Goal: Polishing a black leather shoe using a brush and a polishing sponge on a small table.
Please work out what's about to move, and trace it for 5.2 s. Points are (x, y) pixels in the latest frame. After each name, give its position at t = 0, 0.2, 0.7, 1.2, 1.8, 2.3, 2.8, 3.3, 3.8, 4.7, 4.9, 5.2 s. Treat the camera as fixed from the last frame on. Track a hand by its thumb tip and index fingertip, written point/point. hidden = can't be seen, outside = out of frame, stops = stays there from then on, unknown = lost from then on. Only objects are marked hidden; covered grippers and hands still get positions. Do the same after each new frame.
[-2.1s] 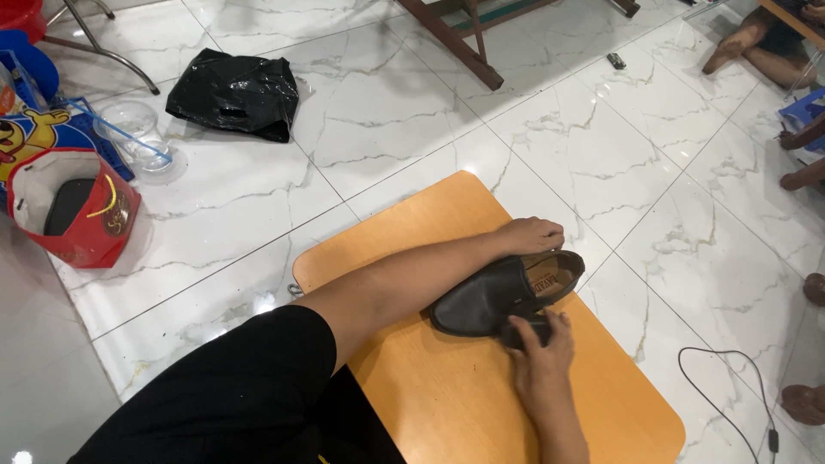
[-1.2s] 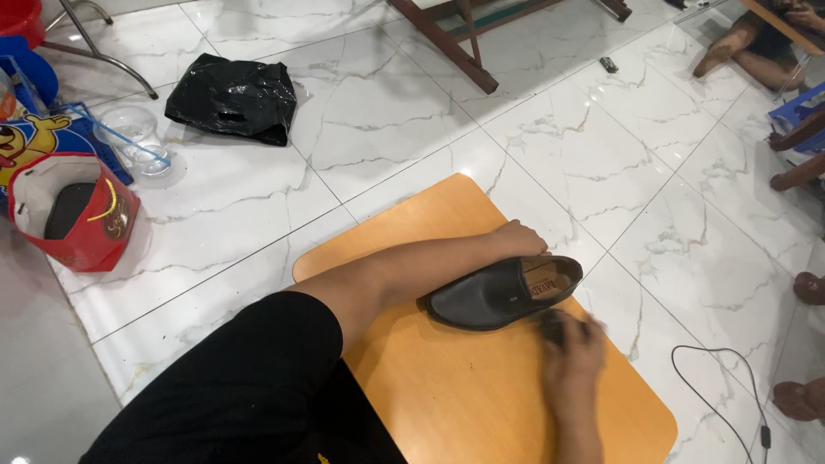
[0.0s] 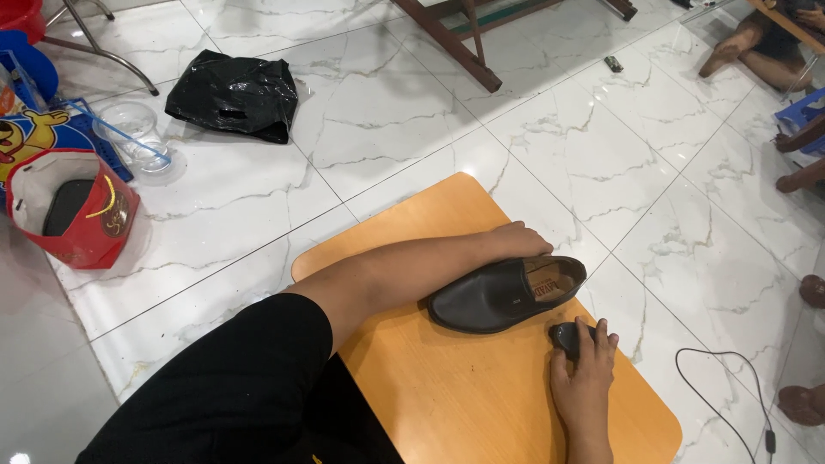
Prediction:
black polishing sponge: (571, 338) (572, 338) (571, 338) (570, 338) (570, 338) (744, 286) (602, 338) (581, 341) stops
right hand: (561, 353)/(579, 319) (562, 354)/(578, 319) (561, 353)/(577, 319) (561, 353)/(577, 318) (559, 352)/(578, 321) (750, 264)/(743, 274) (596, 335)/(613, 328) (570, 337)/(593, 324) stops

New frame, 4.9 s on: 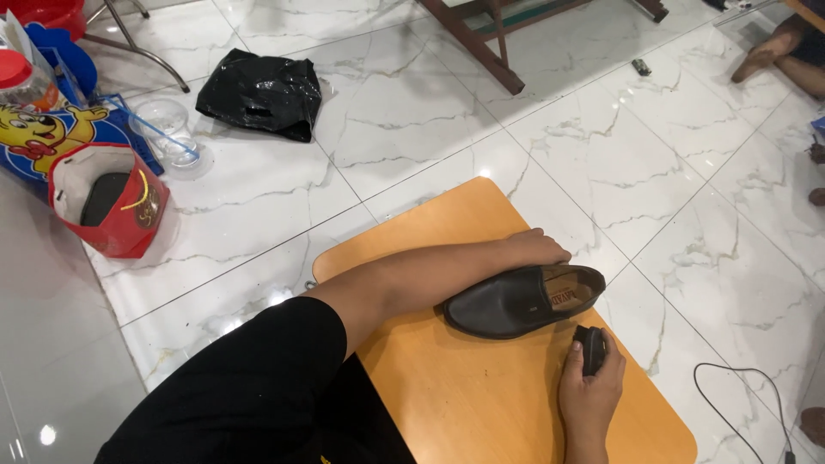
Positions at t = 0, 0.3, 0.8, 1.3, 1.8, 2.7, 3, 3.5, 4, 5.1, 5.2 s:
black polishing sponge: (590, 349) (590, 348) (590, 347) (591, 347) (589, 346) (587, 345) (588, 345) (587, 344) (509, 322) (503, 336) (520, 329)
left hand: (557, 262)/(548, 271) (553, 266)/(546, 269) (554, 263)/(545, 269) (555, 264)/(546, 268) (557, 263)/(549, 270) (545, 261)/(561, 260) (548, 262)/(562, 260) (552, 259)/(555, 261) (593, 276)/(606, 283) (574, 269)/(598, 280) (575, 269)/(598, 280)
right hand: (579, 346)/(604, 332) (578, 345)/(603, 330) (578, 345)/(602, 330) (578, 345)/(603, 330) (576, 344)/(599, 328) (576, 343)/(601, 329) (576, 342)/(602, 328) (573, 341)/(601, 329) (493, 332)/(521, 323) (491, 341)/(511, 323) (497, 337)/(521, 320)

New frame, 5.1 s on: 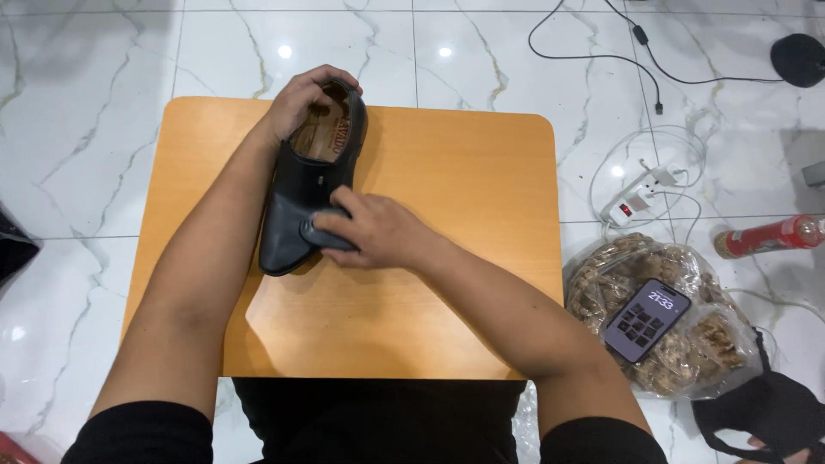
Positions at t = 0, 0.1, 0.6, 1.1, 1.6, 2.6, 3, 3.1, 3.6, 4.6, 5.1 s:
black polishing sponge: (329, 229) (334, 209) (330, 224) (316, 236) (320, 224) (318, 238) (324, 216) (326, 214) (329, 202) (327, 199) (316, 232)
right hand: (327, 244)/(320, 214) (327, 235)/(323, 203) (326, 244)/(314, 208) (318, 256)/(306, 221) (317, 250)/(310, 216) (317, 258)/(310, 227) (322, 243)/(317, 213) (323, 244)/(318, 214) (323, 235)/(321, 203) (327, 225)/(319, 195) (314, 251)/(305, 223)

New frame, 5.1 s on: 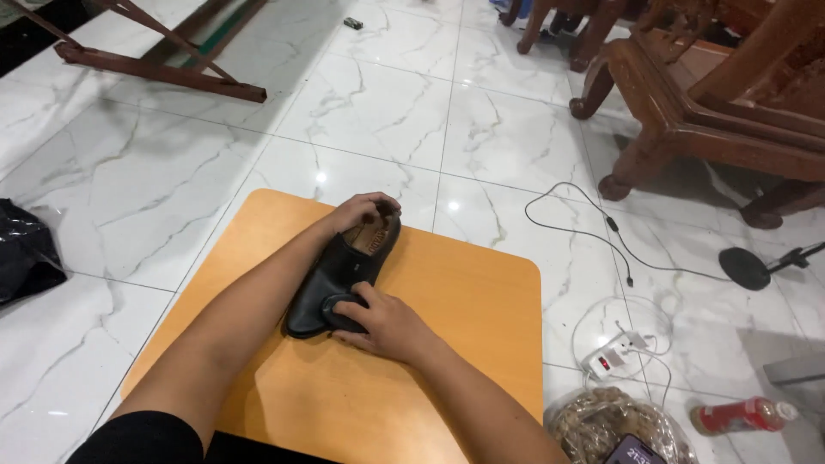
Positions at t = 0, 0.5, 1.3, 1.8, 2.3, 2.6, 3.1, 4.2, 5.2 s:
black polishing sponge: (346, 312) (372, 284) (354, 310) (363, 294) (357, 303) (352, 311) (368, 291) (362, 298) (373, 290)
right hand: (339, 328)/(340, 302) (354, 306)/(359, 282) (347, 325)/(347, 300) (349, 315)/(351, 291) (350, 318)/(349, 294) (347, 325)/(344, 301) (355, 312)/(356, 286) (351, 319)/(351, 294) (361, 314)/(358, 287)

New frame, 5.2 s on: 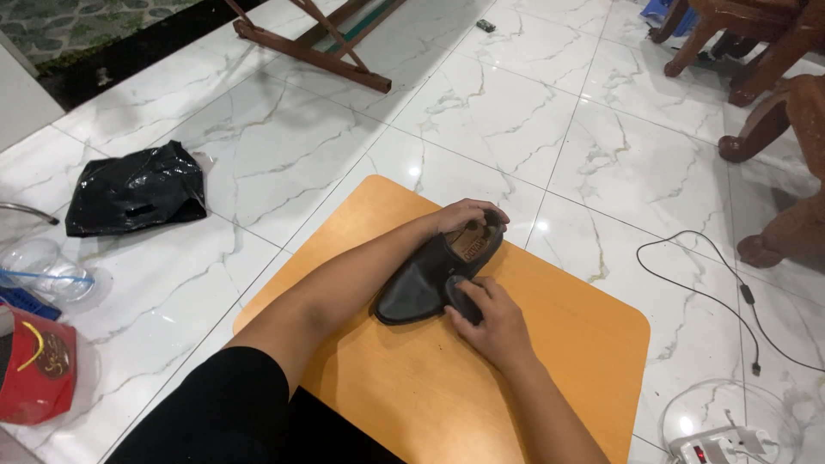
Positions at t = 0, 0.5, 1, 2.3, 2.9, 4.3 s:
black polishing sponge: (464, 298) (437, 317) (453, 306) (443, 308) (441, 302) (462, 308)
right hand: (446, 317)/(450, 291) (429, 328)/(433, 304) (441, 320)/(446, 294) (434, 321)/(437, 298) (427, 320)/(434, 297) (446, 325)/(446, 304)

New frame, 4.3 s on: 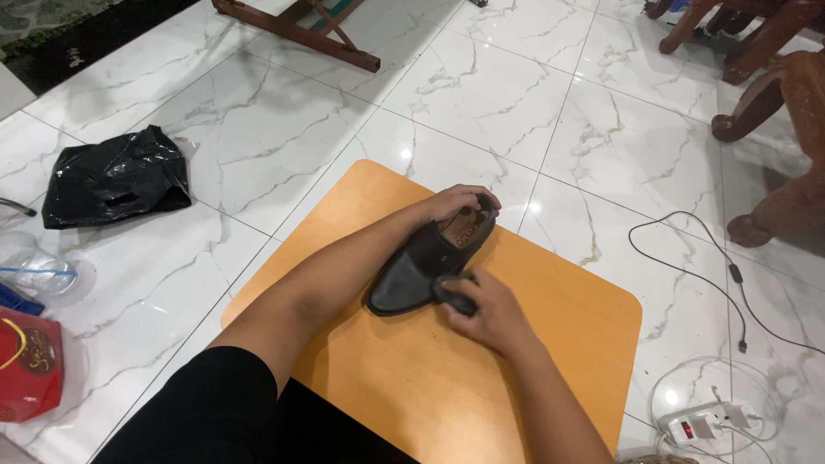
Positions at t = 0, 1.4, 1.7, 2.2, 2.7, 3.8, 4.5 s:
black polishing sponge: (455, 295) (422, 303) (457, 282) (454, 291) (420, 307) (395, 322) (449, 295)
right hand: (439, 312)/(439, 291) (418, 319)/(406, 310) (454, 305)/(442, 297) (446, 303)/(440, 287) (430, 328)/(426, 322) (416, 328)/(404, 315) (455, 302)/(449, 280)

